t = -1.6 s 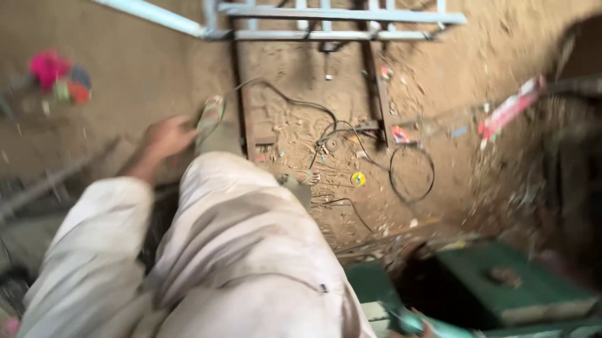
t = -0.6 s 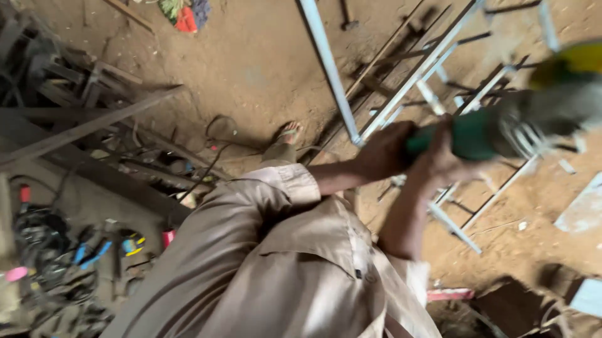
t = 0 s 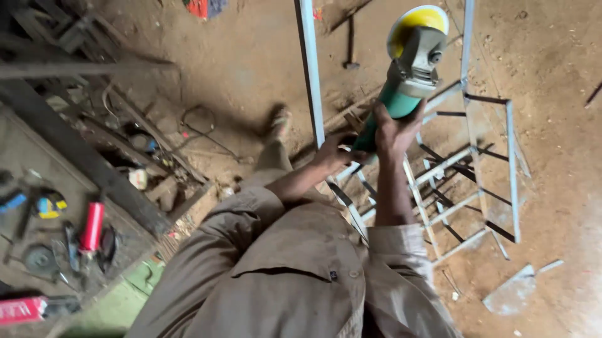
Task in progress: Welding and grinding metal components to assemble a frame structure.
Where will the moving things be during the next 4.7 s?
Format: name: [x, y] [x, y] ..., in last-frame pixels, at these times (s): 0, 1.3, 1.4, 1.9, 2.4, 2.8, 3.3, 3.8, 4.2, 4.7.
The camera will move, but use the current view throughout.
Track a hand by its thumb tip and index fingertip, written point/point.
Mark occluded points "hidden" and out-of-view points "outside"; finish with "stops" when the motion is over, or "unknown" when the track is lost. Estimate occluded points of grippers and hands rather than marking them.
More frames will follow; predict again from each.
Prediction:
green angle grinder with yellow disc: [404, 86] outside outside [341, 4] [338, 8] outside [341, 2] [434, 67] [439, 160] [345, 229]
left hand: [366, 158]/[361, 136] [365, 47]/[342, 17] [368, 57]/[342, 21] [363, 61]/[341, 29] [357, 63]/[333, 31] [360, 66]/[335, 29] [367, 57]/[349, 24] [364, 116]/[376, 86] [359, 126]/[364, 116] [297, 8]/outside
right hand: [382, 103]/[415, 87] [320, 14]/outside [328, 10]/outside [321, 21]/outside [319, 22]/outside [326, 15]/outside [324, 18]/outside [422, 66]/[438, 66] [441, 150]/[440, 156] [352, 230]/[347, 219]

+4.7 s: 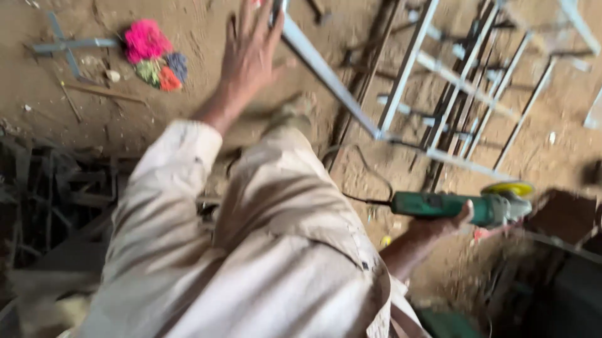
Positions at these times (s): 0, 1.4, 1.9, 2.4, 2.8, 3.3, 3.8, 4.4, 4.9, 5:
green angle grinder with yellow disc: [461, 207] [305, 233] [307, 256] [309, 260] [289, 265] [218, 187] [134, 157] [163, 133] [189, 77] [203, 74]
left hand: [295, 72]/[277, 13] [288, 29]/[285, 34] [280, 23]/[281, 29] [275, 29]/[290, 8] [259, 26]/[282, 18] [250, 4]/[275, 14] [251, 4]/[278, 19] [253, 13]/[283, 21] [133, 19]/[180, 35] [88, 6]/[129, 38]
right hand: [471, 207]/[454, 196] [312, 232]/[322, 238] [316, 259]/[324, 261] [316, 260]/[321, 260] [294, 266]/[305, 269] [223, 185]/[237, 194] [137, 148]/[159, 174] [165, 117]/[186, 147] [181, 44]/[208, 97] [196, 24]/[221, 83]

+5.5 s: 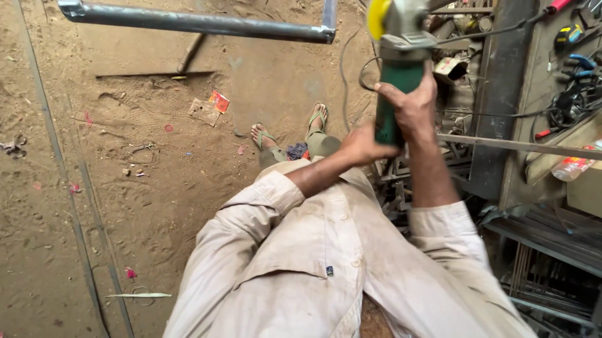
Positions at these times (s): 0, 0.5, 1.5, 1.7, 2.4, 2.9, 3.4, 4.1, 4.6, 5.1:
green angle grinder with yellow disc: [403, 68] [383, 64] [393, 65] [374, 67] [452, 37] [478, 20] [442, 48] [463, 64] [437, 96] [265, 96]
left hand: [396, 159]/[381, 137] [424, 115]/[414, 92] [417, 122]/[392, 99] [403, 118]/[393, 108] [422, 120]/[412, 81] [342, 73]/[327, 18] [323, 61]/[326, 14] [135, 16]/outside [114, 32]/outside [105, 40]/outside
right hand: [379, 86]/[405, 51] [376, 91]/[385, 47] [385, 91]/[390, 58] [376, 93]/[383, 62] [443, 44]/[448, 27] [478, 15]/outside [446, 33]/[440, 32] [468, 58]/[460, 55] [442, 87]/[442, 81] [254, 87]/[282, 73]

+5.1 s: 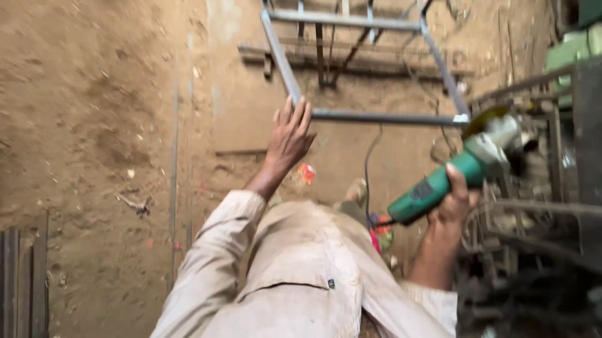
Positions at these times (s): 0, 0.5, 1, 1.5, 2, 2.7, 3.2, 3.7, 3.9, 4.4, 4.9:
green angle grinder with yellow disc: [453, 175] [370, 141] [347, 139] [341, 129] [344, 131] [336, 135] [340, 126] [340, 127] [342, 133] [339, 135] [394, 149]
left hand: [316, 137]/[306, 103] [369, 220]/[371, 218] [365, 201]/[357, 171] [367, 184]/[358, 153] [369, 183]/[351, 152] [368, 190]/[352, 163] [369, 180]/[365, 155] [370, 176]/[369, 150] [370, 186]/[366, 161] [355, 198]/[332, 151] [344, 201]/[352, 170]
right hand: [452, 168]/[463, 158] [343, 152]/[376, 131] [333, 155]/[362, 125] [329, 148]/[354, 114] [330, 147]/[354, 115] [326, 159]/[348, 123] [330, 148]/[356, 115] [329, 143]/[350, 114] [329, 153]/[351, 123] [321, 150]/[344, 121] [382, 148]/[402, 132]

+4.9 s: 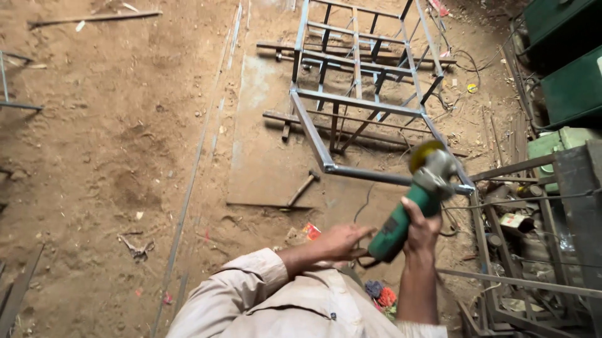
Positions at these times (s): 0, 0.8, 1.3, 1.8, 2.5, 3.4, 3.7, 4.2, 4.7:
green angle grinder with yellow disc: [416, 203] [439, 237] [436, 240] [427, 246] [439, 234] [356, 175] [342, 170] [335, 177] [348, 180]
left hand: [366, 250]/[374, 221] [334, 196]/[331, 164] [341, 193]/[335, 163] [337, 190]/[334, 163] [401, 280]/[392, 269] [353, 229]/[352, 194] [334, 224]/[339, 191] [333, 230]/[343, 208] [348, 227]/[355, 206]
right hand: [406, 200]/[421, 189] [437, 231]/[447, 225] [435, 232]/[444, 225] [423, 240]/[434, 233] [428, 236]/[452, 221] [336, 174]/[358, 169] [321, 170]/[343, 167] [314, 175]/[337, 166] [329, 183]/[363, 171]

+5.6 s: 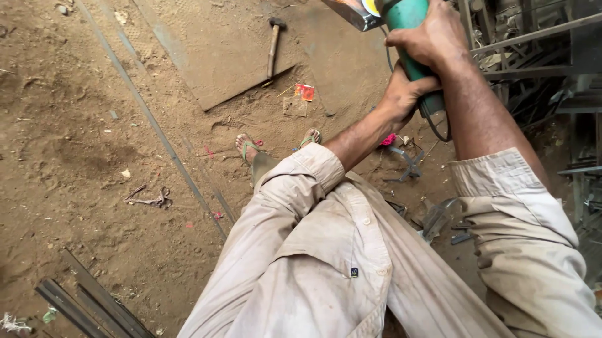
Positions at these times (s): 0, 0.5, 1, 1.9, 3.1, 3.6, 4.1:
green angle grinder with yellow disc: [407, 21] [420, 53] [399, 65] [477, 113] [555, 79] outside outside
left hand: [436, 85]/[428, 58] [429, 118]/[412, 80] [406, 129]/[395, 91] [402, 168]/[414, 128] [469, 92]/[467, 90] [601, 38]/[587, 41] outside
right hand: [389, 43]/[427, 1] [398, 72]/[431, 38] [381, 78]/[407, 56] [483, 111]/[472, 100] [563, 78]/[538, 72] outside outside

